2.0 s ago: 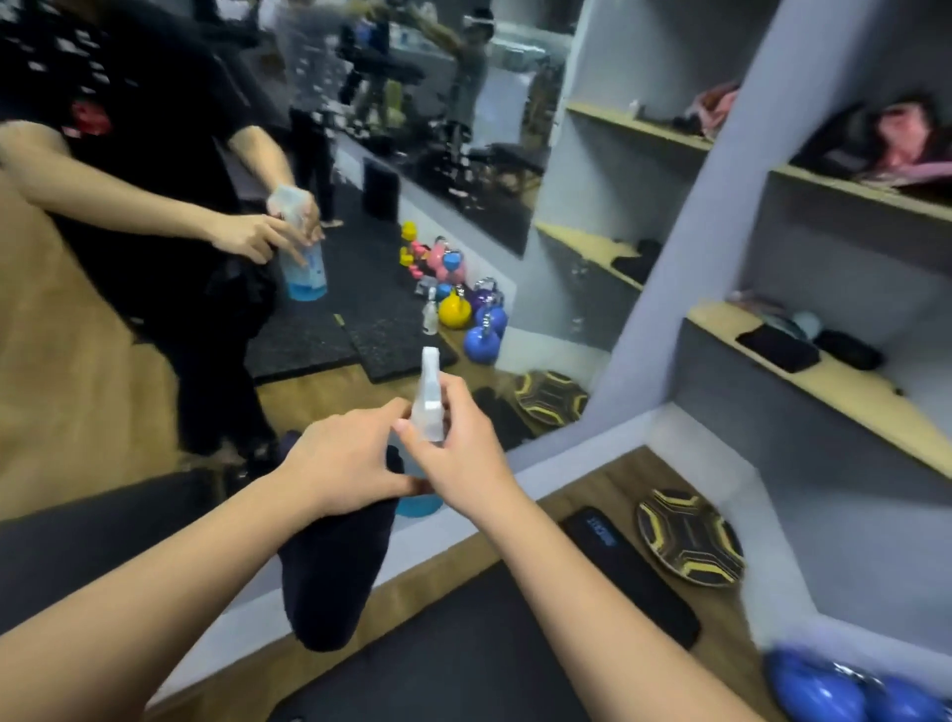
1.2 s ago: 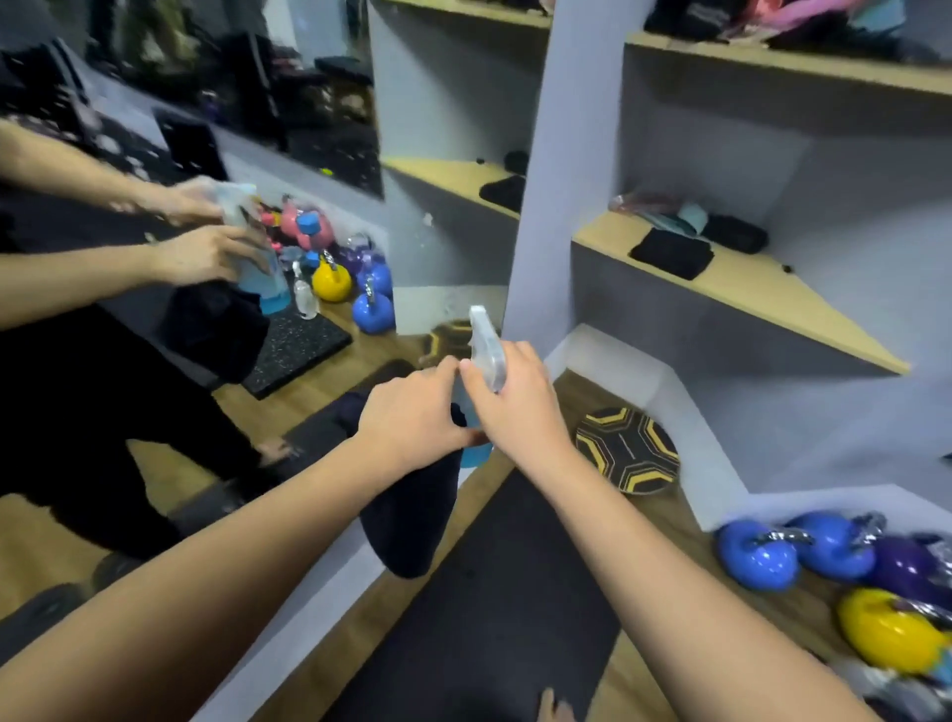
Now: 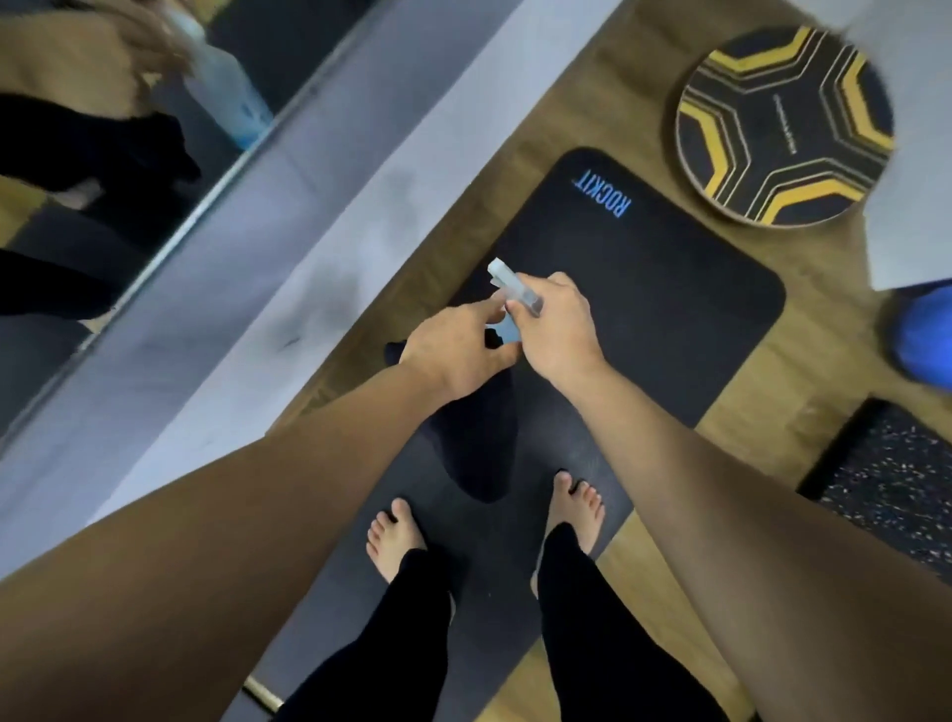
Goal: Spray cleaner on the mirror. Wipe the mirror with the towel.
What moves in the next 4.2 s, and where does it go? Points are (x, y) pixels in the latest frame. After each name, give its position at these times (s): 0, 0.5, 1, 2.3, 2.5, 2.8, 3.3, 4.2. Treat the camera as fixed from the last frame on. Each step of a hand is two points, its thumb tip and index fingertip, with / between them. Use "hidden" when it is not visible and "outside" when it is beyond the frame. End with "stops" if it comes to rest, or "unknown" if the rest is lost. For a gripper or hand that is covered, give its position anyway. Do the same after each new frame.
spray bottle of blue cleaner: (507, 310) (510, 333) hidden hidden hidden hidden hidden hidden
dark navy towel: (473, 432) (475, 424) (493, 317) hidden hidden hidden hidden hidden
left hand: (519, 341)/(513, 286) (518, 351)/(507, 326) (531, 162)/(513, 153) unknown
right hand: (516, 299)/(505, 280) (515, 331)/(517, 317) (542, 196)/(513, 201) unknown

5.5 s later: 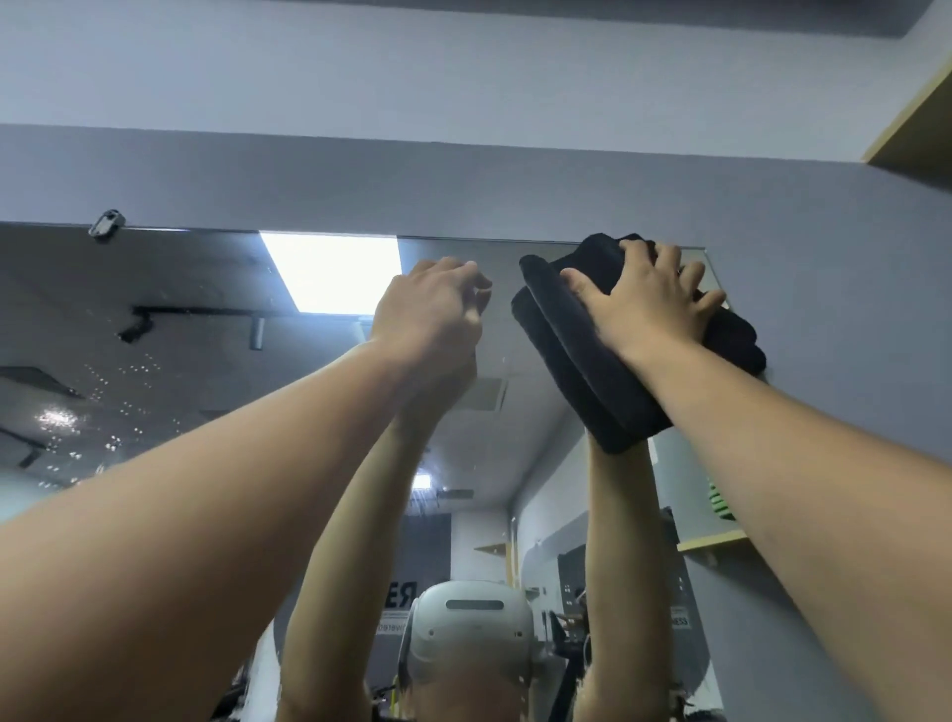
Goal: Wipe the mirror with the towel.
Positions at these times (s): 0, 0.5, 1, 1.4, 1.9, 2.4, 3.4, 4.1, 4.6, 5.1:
dark navy towel: (607, 325) (592, 435) (649, 341) (627, 362) (638, 362) (642, 334) (658, 318) (561, 375) (506, 336) (456, 371)
left hand: (470, 291)/(487, 282) (476, 280)/(488, 277) (480, 291)/(486, 283) (484, 279)/(483, 287) (492, 270)/(478, 282) (498, 270)/(480, 290) (486, 275)/(477, 293) (463, 255)/(464, 252) (415, 237)/(407, 239) (425, 240)/(420, 254)
right hand: (567, 268)/(625, 252) (512, 476)/(543, 357) (603, 289)/(642, 262) (556, 332)/(588, 280) (575, 326)/(598, 281) (589, 291)/(625, 265) (609, 270)/(648, 254) (491, 350)/(509, 296) (430, 316)/(464, 272) (376, 362)/(399, 303)

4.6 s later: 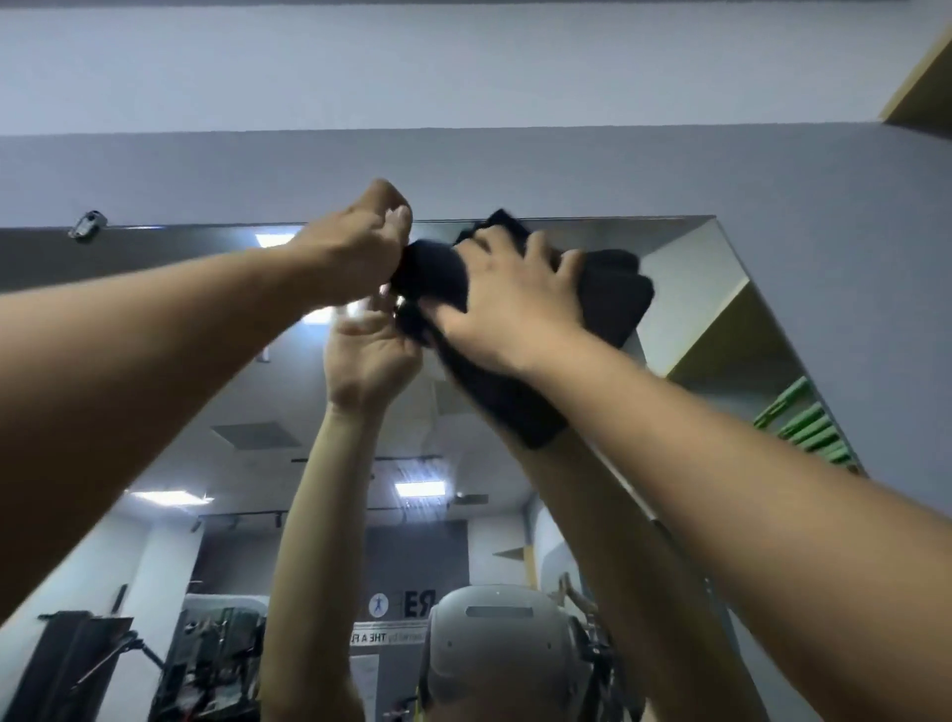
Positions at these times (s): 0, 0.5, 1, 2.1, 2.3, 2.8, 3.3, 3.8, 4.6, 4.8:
dark navy towel: (506, 316) (453, 354) (450, 286) (403, 272) (393, 273) (96, 475) (305, 274) (169, 349) outside (8, 433)
left hand: (404, 214)/(396, 220) (415, 217)/(411, 235) (318, 197)/(326, 210) (266, 197)/(295, 204) (245, 195)/(266, 233) (185, 211)/(190, 275) (85, 147)/(107, 206) (80, 181)/(12, 256) outside/(22, 240) outside/(20, 236)
right hand: (423, 297)/(458, 250) (366, 346)/(390, 286) (371, 267)/(411, 229) (309, 231)/(362, 210) (292, 241)/(353, 217) outside (204, 251)/(265, 219) (18, 350)/(97, 285) outside outside

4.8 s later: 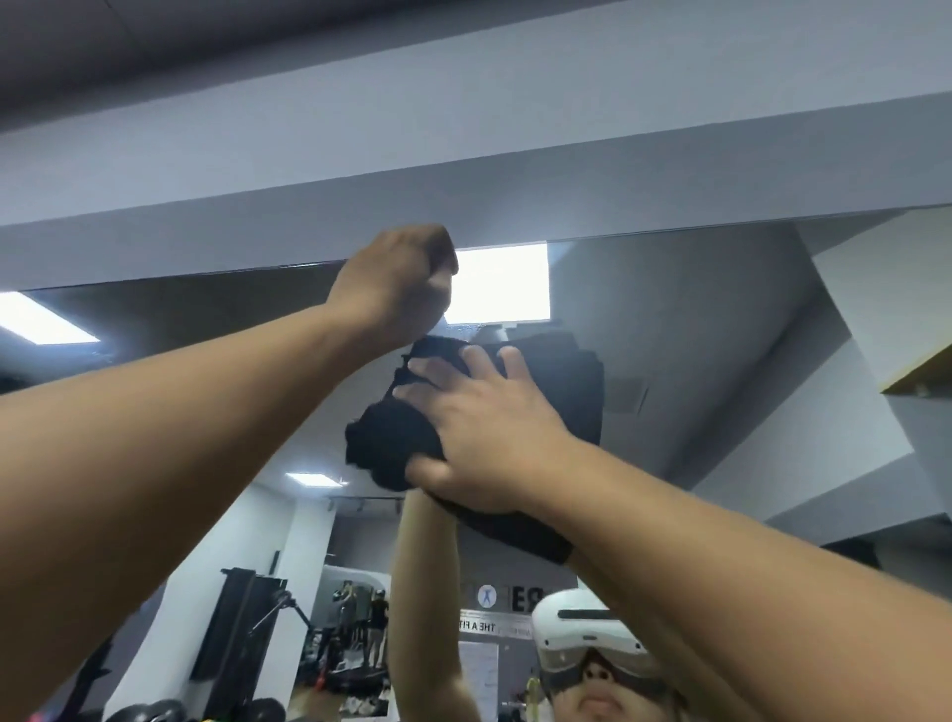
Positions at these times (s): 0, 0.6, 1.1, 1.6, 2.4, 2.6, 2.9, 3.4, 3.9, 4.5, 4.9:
dark navy towel: (476, 432) (507, 289) (328, 477) (458, 303) (261, 482) (308, 381) (389, 291) (182, 461) (312, 309) (113, 462) (213, 347)
left hand: (436, 254)/(451, 265) (360, 264)/(381, 271) (339, 299)/(339, 274) (310, 304)/(318, 277) (295, 287)/(318, 275) (286, 272)/(310, 275) (236, 280)/(257, 277) (217, 298)/(246, 291) (206, 292)/(231, 284) (160, 310)/(191, 304) (155, 306)/(190, 304)
right hand: (399, 456)/(395, 380) (446, 275)/(480, 242) (264, 531)/(258, 443) (393, 287)/(429, 250) (192, 529)/(195, 446) (241, 390)/(256, 334) (324, 273)/(365, 242) (112, 513)/(124, 432) (250, 297)/(286, 259) (43, 527)/(59, 452) (149, 344)/(175, 299)

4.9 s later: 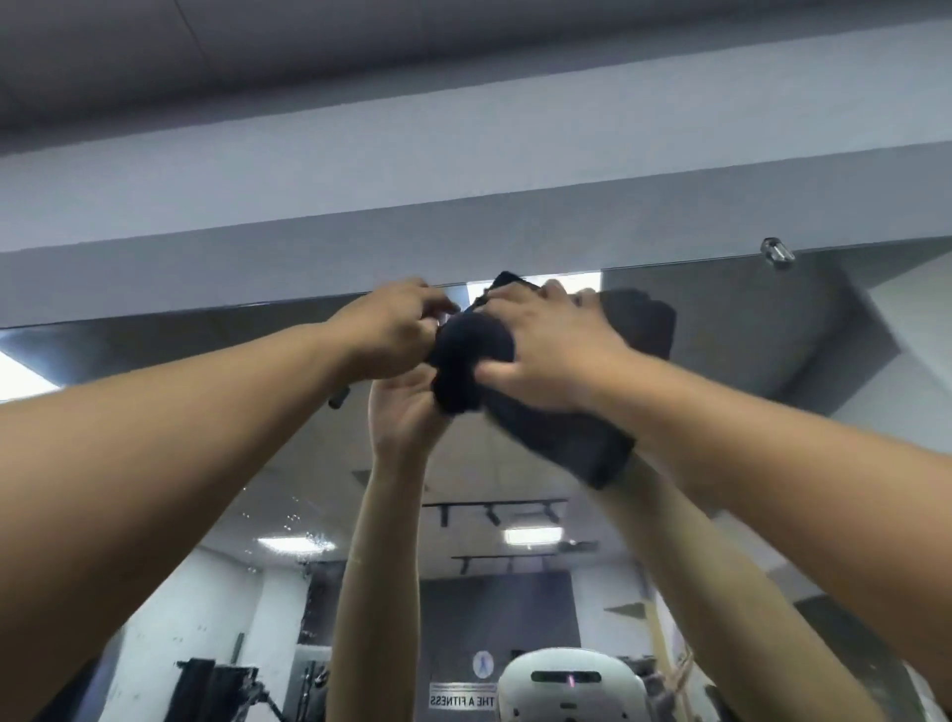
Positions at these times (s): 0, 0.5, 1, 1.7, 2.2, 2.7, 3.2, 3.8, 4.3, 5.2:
dark navy towel: (547, 365) (540, 402) (474, 497) (471, 372) (310, 555) (432, 320) (219, 534) (359, 341) (97, 549) (269, 361)
left hand: (431, 319)/(454, 319) (429, 348)/(445, 323) (433, 315)/(428, 290) (376, 284)/(366, 330) (381, 291)/(368, 301) (277, 299)/(272, 345) (224, 321)/(238, 322) (172, 337)/(194, 341) (174, 345)/(191, 335) (71, 322)/(71, 359)
right hand: (472, 363)/(474, 308) (449, 407)/(456, 343) (388, 547)/(377, 447) (387, 375)/(407, 319) (216, 642)/(223, 531) (362, 303)/(403, 276) (117, 604)/(159, 504) (283, 325)/(331, 288) outside/(22, 533) (194, 354)/(244, 315)

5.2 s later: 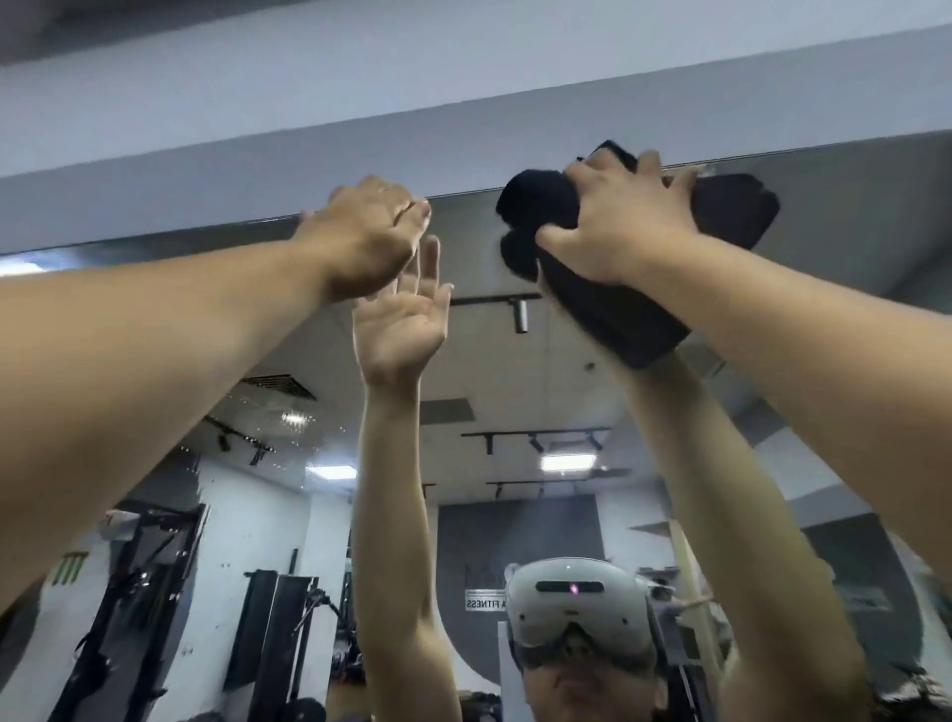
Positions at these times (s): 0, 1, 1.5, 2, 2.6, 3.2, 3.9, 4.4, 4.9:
dark navy towel: (622, 238) (563, 234) (302, 545) (488, 225) (346, 372) (332, 338) (241, 372) (246, 324) (306, 265)
left hand: (424, 190)/(402, 239) (391, 218)/(380, 265) (388, 208)/(380, 255) (304, 208)/(310, 249) (306, 205)/(315, 269) (275, 211)/(255, 246) (194, 238)/(206, 271) (148, 227)/(162, 254) (84, 240)/(105, 246)
right hand: (543, 230)/(572, 189) (485, 223)/(517, 184) (218, 638)/(208, 560) (419, 207)/(458, 183) (258, 417)/(276, 345) (252, 360)/(268, 300) (154, 410)/(175, 344) (159, 335)/(186, 290) (231, 257)/(272, 227)

